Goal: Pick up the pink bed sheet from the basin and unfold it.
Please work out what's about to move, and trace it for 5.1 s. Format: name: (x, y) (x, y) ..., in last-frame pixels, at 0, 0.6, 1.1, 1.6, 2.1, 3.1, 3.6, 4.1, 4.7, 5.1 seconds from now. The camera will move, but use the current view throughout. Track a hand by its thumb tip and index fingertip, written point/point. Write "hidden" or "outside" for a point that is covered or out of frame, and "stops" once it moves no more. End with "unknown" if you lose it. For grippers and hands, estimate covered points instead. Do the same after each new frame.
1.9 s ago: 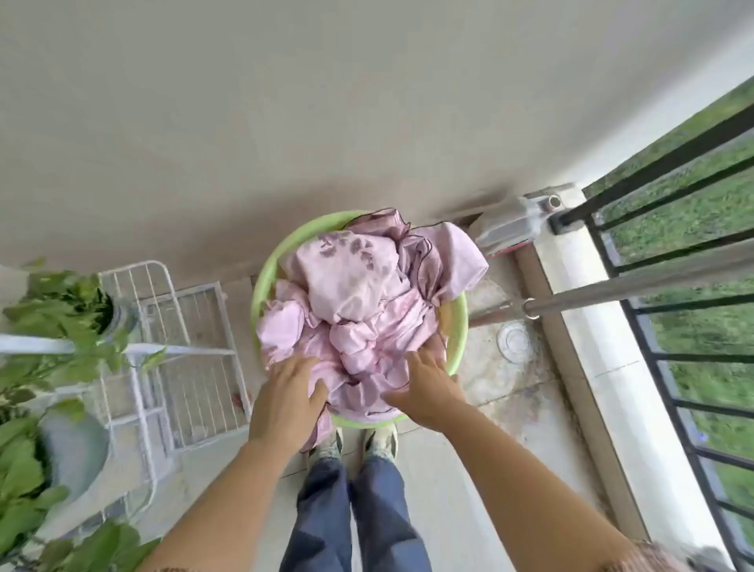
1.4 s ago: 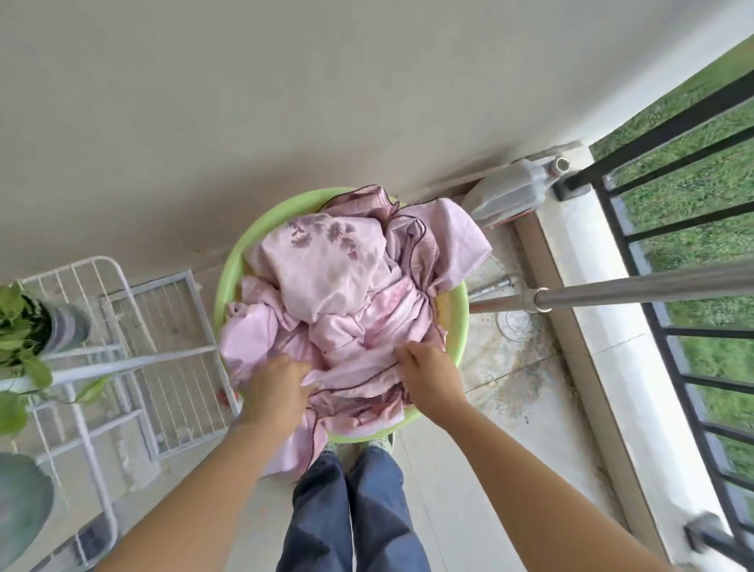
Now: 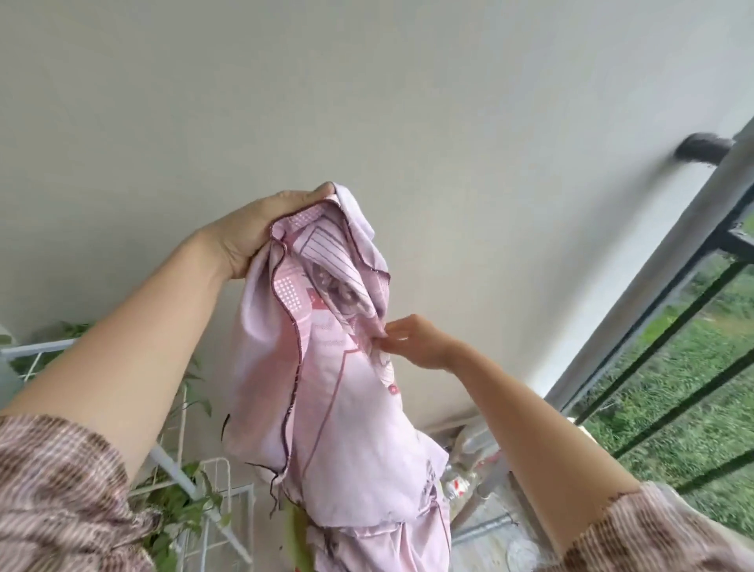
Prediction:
pink patterned bed sheet: (336, 383) (302, 385) (318, 377) (372, 206) (379, 275) (447, 332) (427, 340) (430, 345) (435, 384) (451, 365)
left hand: (336, 198)/(350, 233) (265, 212)/(294, 234) (258, 221)/(254, 242) outside outside/(350, 3) (473, 427)/(452, 353) (384, 132)/(408, 139) (416, 363)/(377, 292) (408, 191)/(397, 202) (414, 376)/(375, 322)
right hand: (376, 344)/(390, 358) (402, 321)/(384, 322) (424, 318)/(444, 323) outside (426, 182)/(425, 137) (552, 149)/(533, 150) (539, 210)/(555, 211) (483, 182)/(487, 168) (482, 262)/(488, 251) (475, 217)/(484, 200)

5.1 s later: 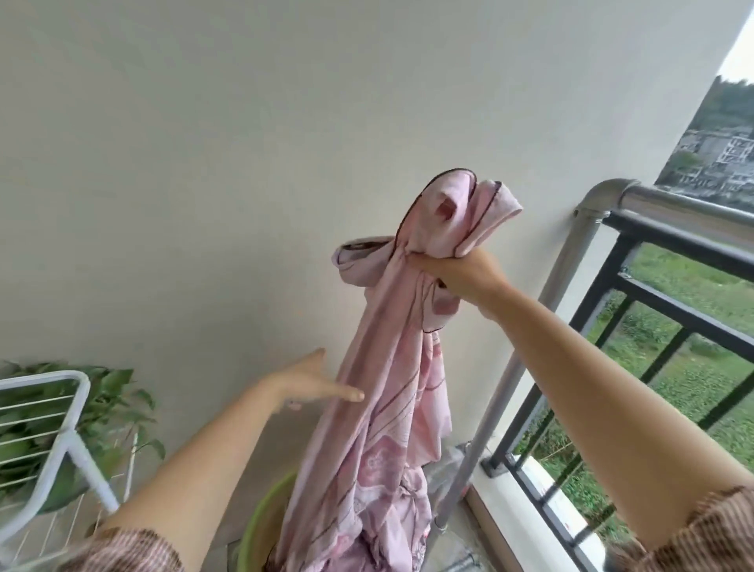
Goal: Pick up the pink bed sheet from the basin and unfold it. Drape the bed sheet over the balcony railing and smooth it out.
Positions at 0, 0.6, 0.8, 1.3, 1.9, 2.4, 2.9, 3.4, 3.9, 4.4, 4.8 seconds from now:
pink patterned bed sheet: (395, 377) (350, 339) (363, 372) (419, 380) (541, 282) outside outside outside outside outside outside
left hand: (366, 393)/(333, 351) (409, 97)/(473, 67) (351, 237)/(386, 150) (398, 227)/(419, 236) (486, 455)/(405, 289) (578, 285)/(593, 294) outside outside outside outside outside/(714, 147)
right hand: (408, 258)/(415, 246) (371, 243)/(386, 230) (435, 242)/(449, 219) (498, 266)/(504, 232) outside unknown

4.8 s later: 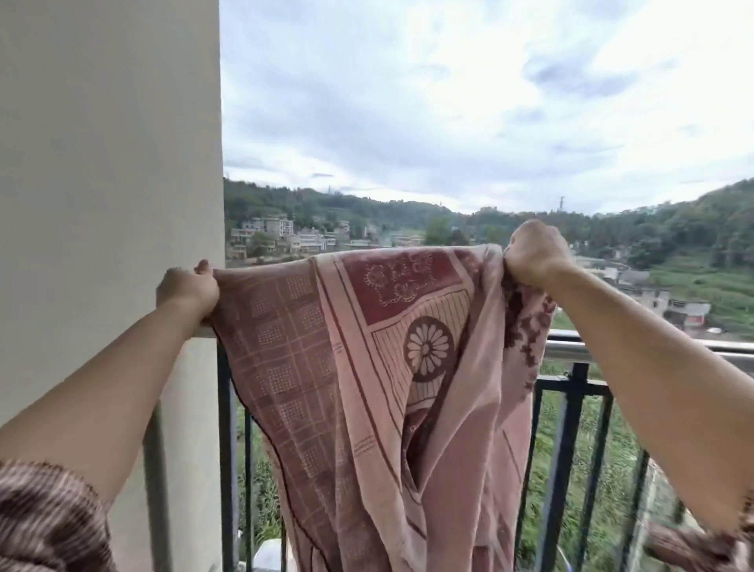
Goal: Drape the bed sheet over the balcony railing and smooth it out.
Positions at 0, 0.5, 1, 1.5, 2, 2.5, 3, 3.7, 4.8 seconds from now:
pink patterned bed sheet: (389, 401) (375, 442) (391, 453) (462, 474) (420, 408) (345, 434) (342, 469) (325, 409) (413, 418)
left hand: (210, 262)/(197, 286) (246, 294)/(216, 256) (557, 382)/(492, 361) (440, 302)/(460, 303) (370, 252)/(389, 256) (251, 285)/(225, 304) (339, 357)/(335, 359) (311, 254)/(323, 261) (284, 335)/(280, 340)
right hand: (517, 250)/(515, 265) (498, 302)/(501, 314) (500, 304)/(496, 311) (510, 341)/(484, 324) (456, 221)/(447, 215) (378, 320)/(371, 281) (391, 308)/(386, 318) (353, 296)/(343, 280) (549, 273)/(548, 274)

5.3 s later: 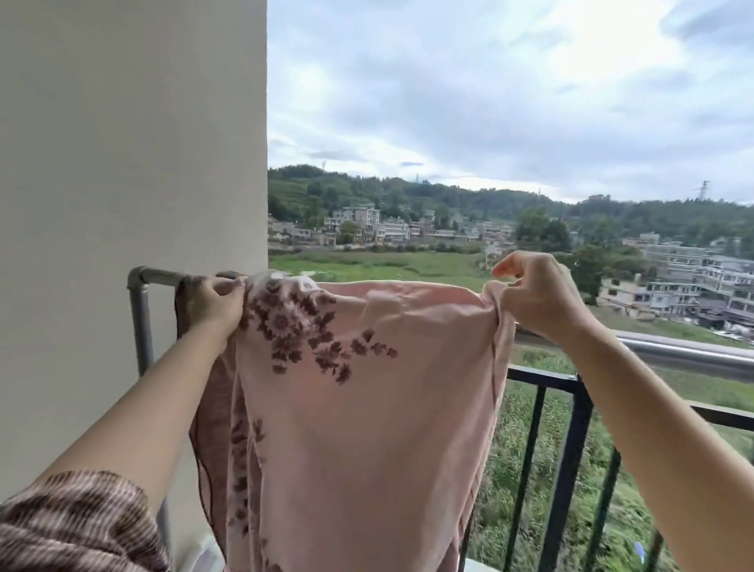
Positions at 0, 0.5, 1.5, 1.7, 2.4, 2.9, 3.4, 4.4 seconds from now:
pink patterned bed sheet: (348, 419) (340, 407) (295, 398) (301, 395) (266, 394) (316, 417) (358, 435) (326, 390)
left hand: (245, 281)/(237, 285) (231, 336)/(193, 336) (173, 287)/(187, 291) (164, 278)/(170, 286) (269, 289)/(267, 269) (534, 411)/(471, 312) (381, 291)/(396, 299) (294, 266)/(295, 271)
right hand: (499, 293)/(489, 274) (269, 336)/(280, 282) (275, 297)/(287, 276) (304, 307)/(296, 289) (375, 292)/(376, 280) (503, 348)/(492, 310) (454, 305)/(439, 264) (421, 248)/(423, 235)

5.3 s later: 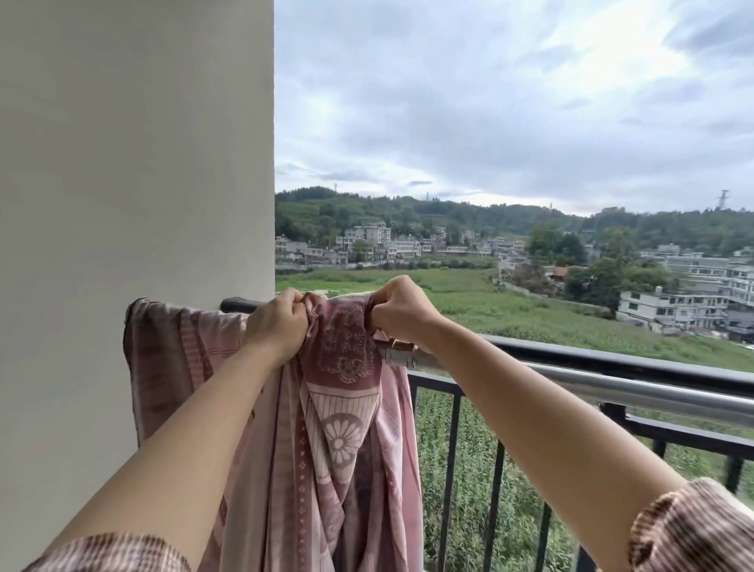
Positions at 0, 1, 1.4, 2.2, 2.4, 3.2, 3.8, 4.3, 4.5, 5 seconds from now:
pink patterned bed sheet: (283, 430) (469, 507) outside outside outside outside outside outside outside outside
left hand: (298, 294)/(301, 302) (348, 321)/(334, 331) outside outside outside outside outside outside outside outside
right hand: (381, 319)/(374, 326) outside outside outside outside outside outside outside outside outside

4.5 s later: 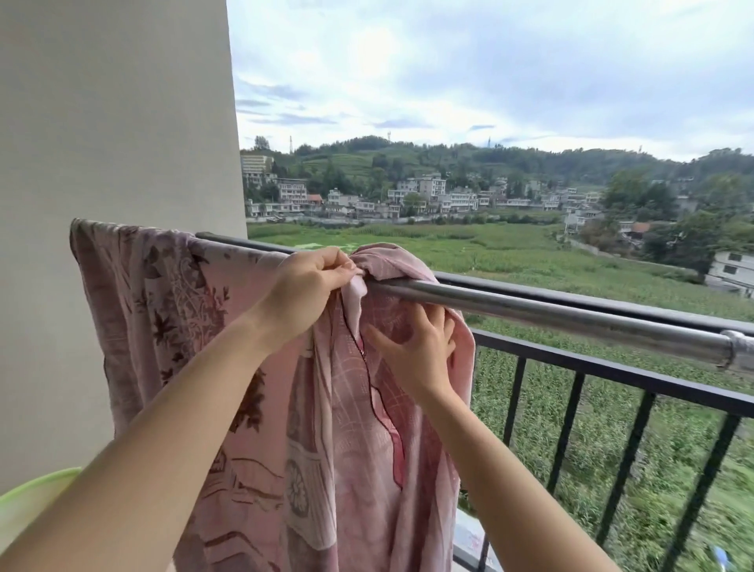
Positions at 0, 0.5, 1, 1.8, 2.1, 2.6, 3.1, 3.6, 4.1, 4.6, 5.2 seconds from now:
pink patterned bed sheet: (259, 401) (283, 406) (518, 469) outside outside hidden hidden hidden hidden hidden hidden
left hand: (355, 266)/(355, 290) (422, 243)/(427, 267) outside unknown
right hand: (368, 326)/(395, 309) (533, 315)/(525, 316) outside outside outside unknown

